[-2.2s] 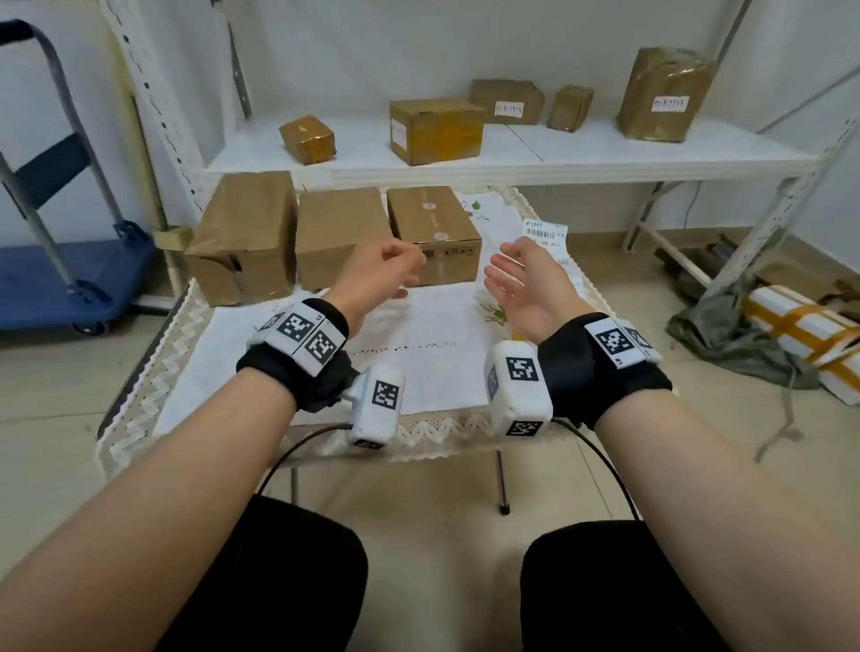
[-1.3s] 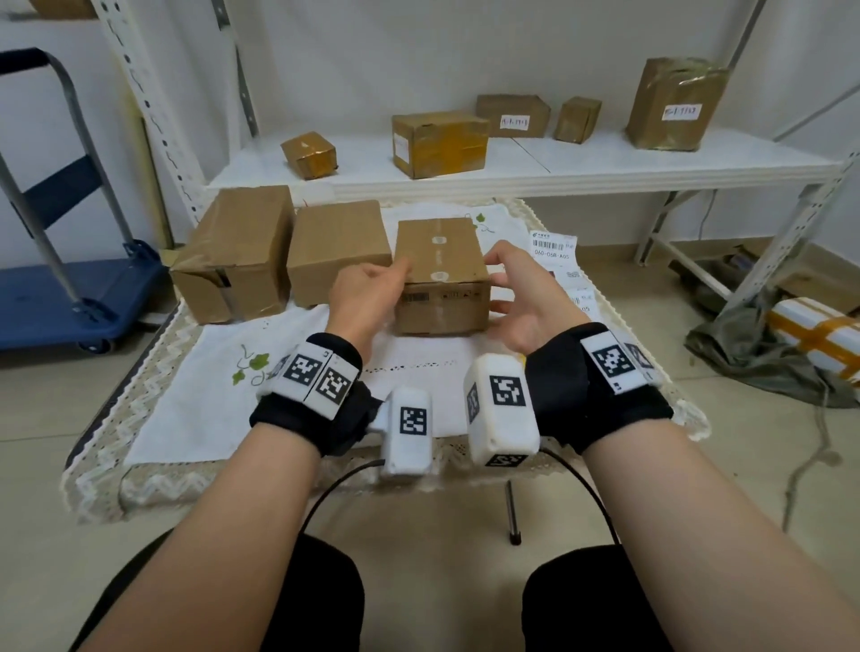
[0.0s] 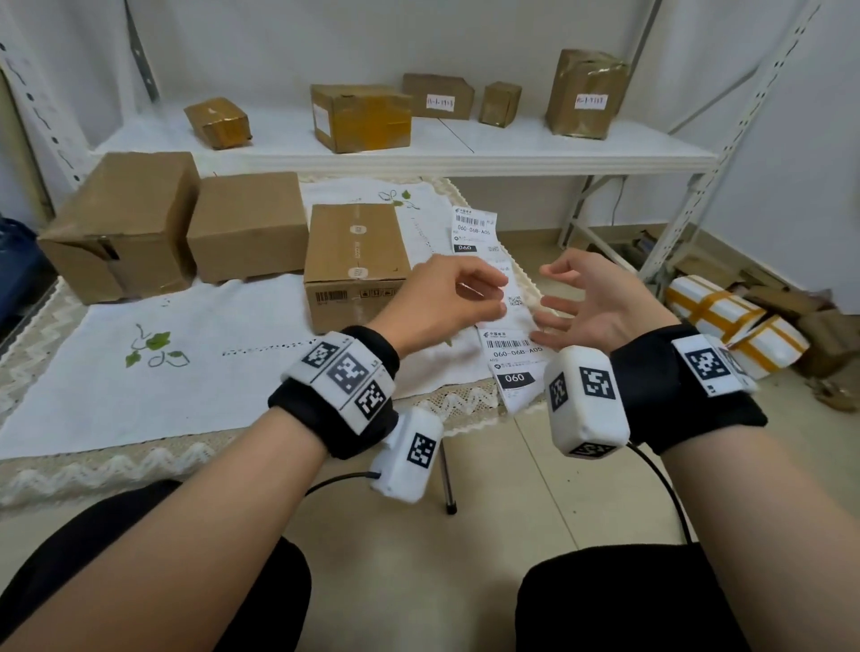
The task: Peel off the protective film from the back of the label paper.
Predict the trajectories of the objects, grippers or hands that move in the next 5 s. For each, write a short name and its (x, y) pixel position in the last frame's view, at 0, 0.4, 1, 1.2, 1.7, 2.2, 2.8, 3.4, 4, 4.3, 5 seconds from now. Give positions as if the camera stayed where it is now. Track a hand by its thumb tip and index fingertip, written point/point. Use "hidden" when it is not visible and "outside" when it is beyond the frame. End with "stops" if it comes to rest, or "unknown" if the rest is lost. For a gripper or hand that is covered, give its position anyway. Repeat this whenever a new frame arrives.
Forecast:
white printed shipping label: (515, 362) (519, 362) (511, 346) (505, 339) (503, 333) (501, 339) (492, 342) (492, 333) (487, 335) (487, 332) (496, 321)
left hand: (504, 307)/(504, 283) (518, 365)/(513, 308) (515, 312)/(515, 278) (505, 296)/(508, 276) (506, 284)/(506, 274) (504, 282)/(508, 275) (506, 285)/(507, 273) (508, 271)/(507, 271) (502, 278)/(511, 268) (508, 283)/(510, 279) (512, 282)/(508, 278)
right hand: (543, 279)/(539, 276) (550, 281)/(539, 278) (509, 292)/(497, 280) (502, 286)/(489, 279) (499, 281)/(489, 274) (502, 281)/(492, 278) (496, 280)/(486, 275) (506, 275)/(505, 261) (503, 273)/(493, 265) (504, 276)/(493, 262) (522, 267)/(518, 253)

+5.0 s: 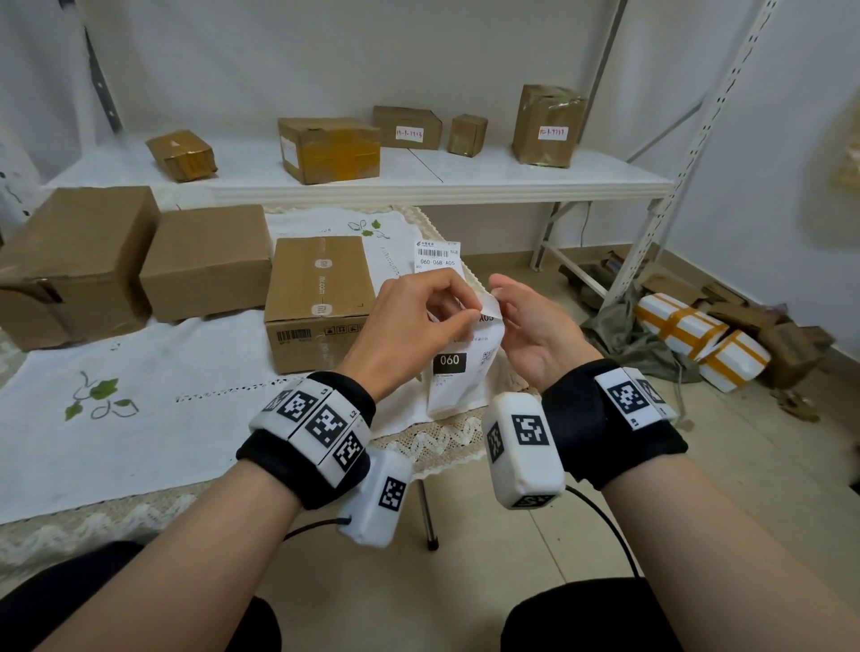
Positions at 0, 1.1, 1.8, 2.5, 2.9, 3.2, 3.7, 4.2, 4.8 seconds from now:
white printed shipping label: (464, 356) (445, 313) (434, 292) (433, 287) (443, 286) (433, 276) (429, 252) (429, 267) (439, 262)
left hand: (479, 316)/(475, 313) (478, 334)/(452, 282) (456, 297)/(431, 258) (447, 292)/(428, 250) (444, 293)/(427, 247) (450, 288)/(424, 228) (441, 280)/(429, 253) (442, 266)/(450, 290) (457, 299)/(448, 304)
right hand: (490, 299)/(485, 285) (466, 312)/(454, 296) (453, 285)/(463, 288) (455, 303)/(470, 288) (466, 315)/(474, 300) (444, 293)/(442, 296) (453, 295)/(464, 297) (455, 295)/(470, 283) (460, 298)/(462, 288)

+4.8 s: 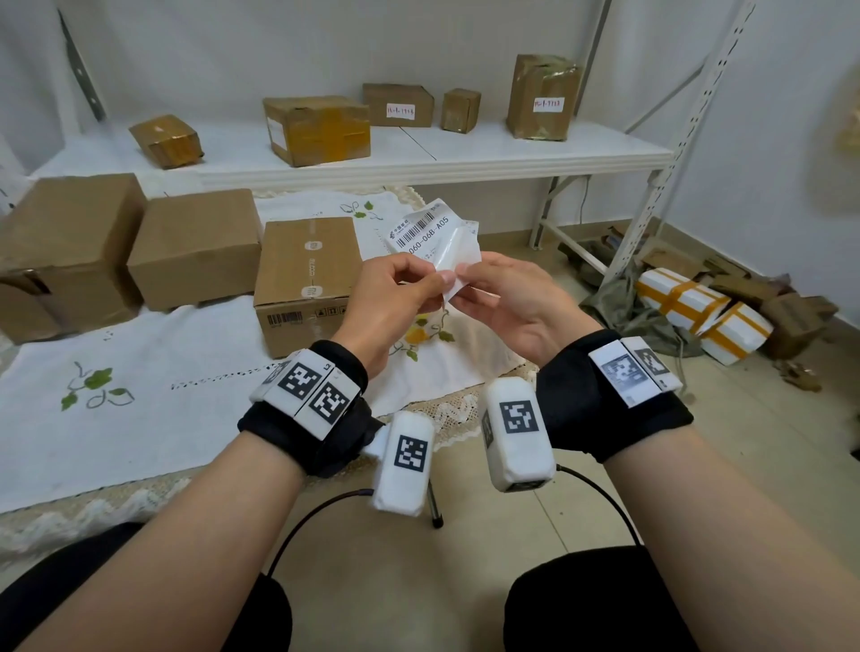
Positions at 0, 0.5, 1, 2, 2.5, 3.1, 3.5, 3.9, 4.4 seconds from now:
white printed shipping label: (430, 239) (433, 241) (427, 227) (438, 250) (438, 255) (438, 263) (434, 261) (433, 258) (428, 256)
white label backing film: (461, 258) (461, 258) (457, 248) (469, 259) (474, 264) (476, 270) (477, 275) (482, 275) (482, 264)
left hand: (451, 276)/(441, 281) (444, 264)/(436, 271) (438, 254)/(431, 262) (434, 263)/(421, 265) (434, 263)/(420, 268) (429, 264)/(414, 270) (421, 258)/(403, 268) (416, 252)/(407, 257) (406, 246)/(404, 252)
right hand: (454, 275)/(455, 265) (469, 257)/(465, 251) (452, 259)/(460, 259) (458, 245)/(461, 253) (469, 255)/(470, 260) (464, 257)/(466, 261) (469, 266)/(471, 273) (474, 263)/(477, 267) (462, 272)/(468, 261)

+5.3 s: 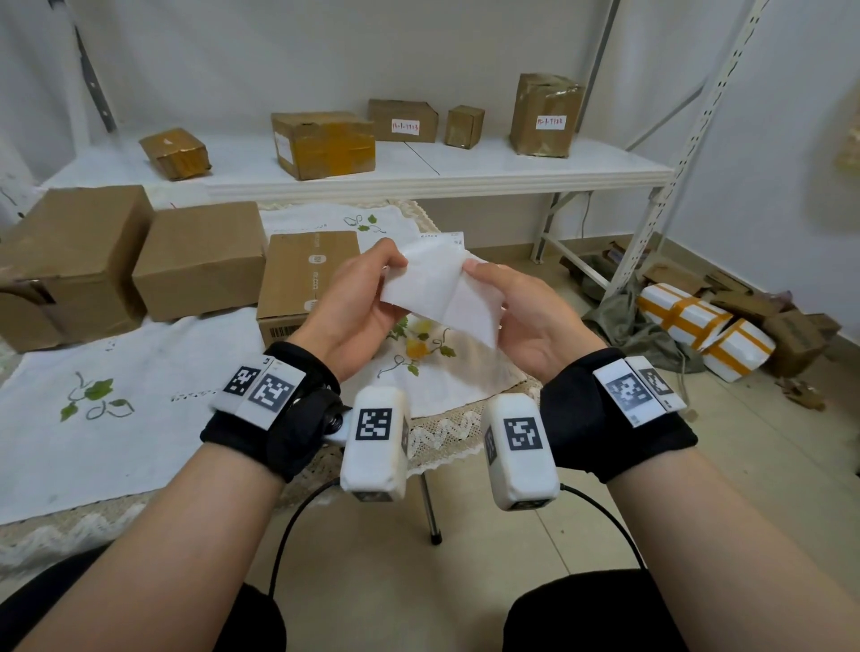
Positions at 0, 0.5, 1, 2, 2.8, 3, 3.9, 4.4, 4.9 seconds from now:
white printed shipping label: (421, 277) (420, 273) (419, 268) (432, 260) (425, 259) (426, 258) (428, 253) (428, 251) (433, 255)
white label backing film: (474, 304) (471, 309) (475, 307) (467, 297) (468, 288) (471, 291) stops
left hand: (404, 261)/(419, 257) (400, 253)/(421, 241) (396, 255)/(407, 245) (443, 283)/(431, 279) (422, 270)/(413, 276) (419, 267)/(410, 272) (419, 262)/(407, 267) (418, 263)/(404, 265) (421, 263)/(420, 260)
right hand: (459, 268)/(459, 276) (468, 286)/(470, 285) (475, 286)/(474, 284) (468, 262)/(459, 273) (447, 293)/(449, 285) (453, 297)/(457, 284) (461, 275)/(465, 270) (463, 279)/(475, 270) (465, 267)/(465, 269)

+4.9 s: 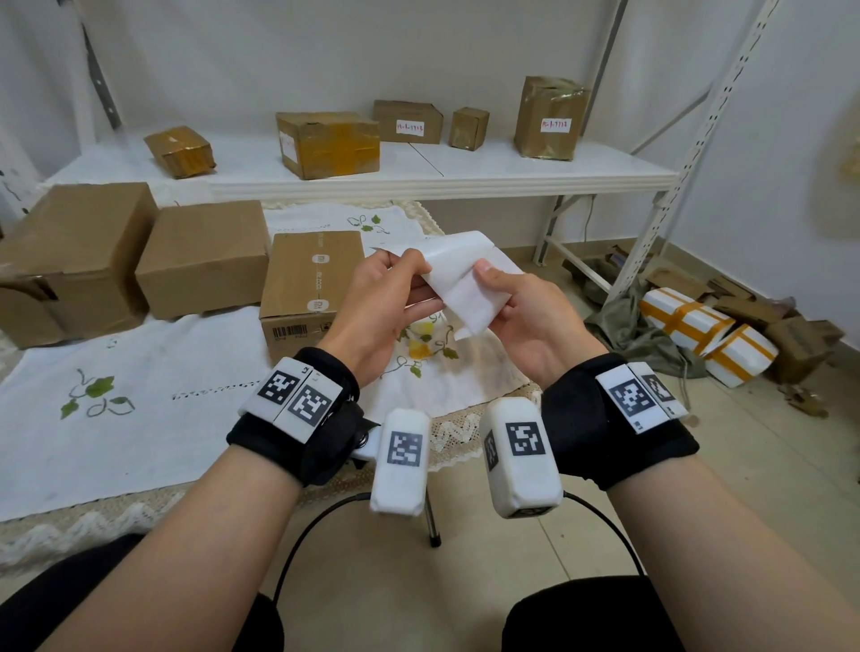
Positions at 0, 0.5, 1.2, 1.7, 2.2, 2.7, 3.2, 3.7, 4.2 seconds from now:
white printed shipping label: (438, 257) (437, 255) (433, 247) (435, 246) (437, 247) (434, 247) (414, 242) (375, 203) (374, 203)
white label backing film: (481, 290) (486, 292) (482, 281) (489, 274) (495, 276) (489, 269) (493, 267) (472, 294) hidden
left hand: (425, 264)/(425, 262) (423, 260)/(419, 258) (412, 252)/(410, 249) (414, 255)/(411, 257) (407, 253)/(405, 257) (405, 252)/(400, 251) (385, 241)/(377, 243) (353, 209)/(356, 196) (351, 209)/(357, 199)
right hand: (470, 269)/(469, 271) (466, 275)/(470, 270) (455, 267)/(462, 263) (457, 281)/(462, 272) (469, 291)/(472, 274) (458, 286)/(466, 269) (476, 283)/(480, 277) (457, 280)/(452, 286) (457, 279)/(405, 345)

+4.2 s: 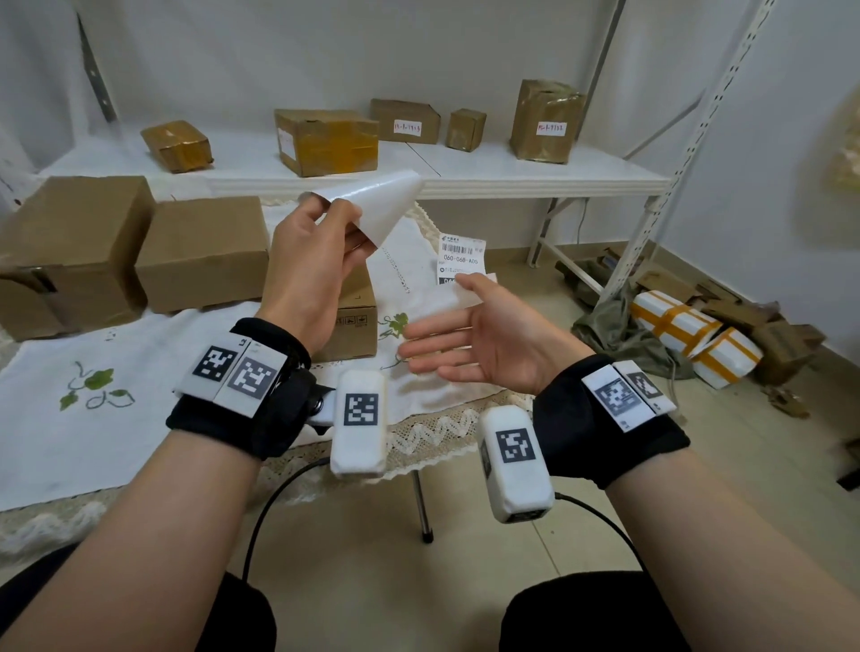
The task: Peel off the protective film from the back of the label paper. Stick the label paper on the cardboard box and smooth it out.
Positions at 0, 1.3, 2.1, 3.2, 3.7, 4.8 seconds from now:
small taped cardboard box with barcode: (349, 307) (318, 296) (326, 337) stops
white printed shipping label: (376, 202) (310, 207) (322, 231) (342, 256) (338, 269) (332, 284)
left hand: (354, 207)/(360, 198) (290, 213)/(303, 207) (300, 245)/(315, 228) (295, 279)/(339, 257) (319, 288)/(338, 284) (347, 307)/(327, 243)
right hand: (456, 278)/(404, 341) (368, 238)/(359, 264) (397, 238)/(374, 250) (377, 254)/(388, 240) (364, 250)/(357, 253) (367, 294)/(357, 270)

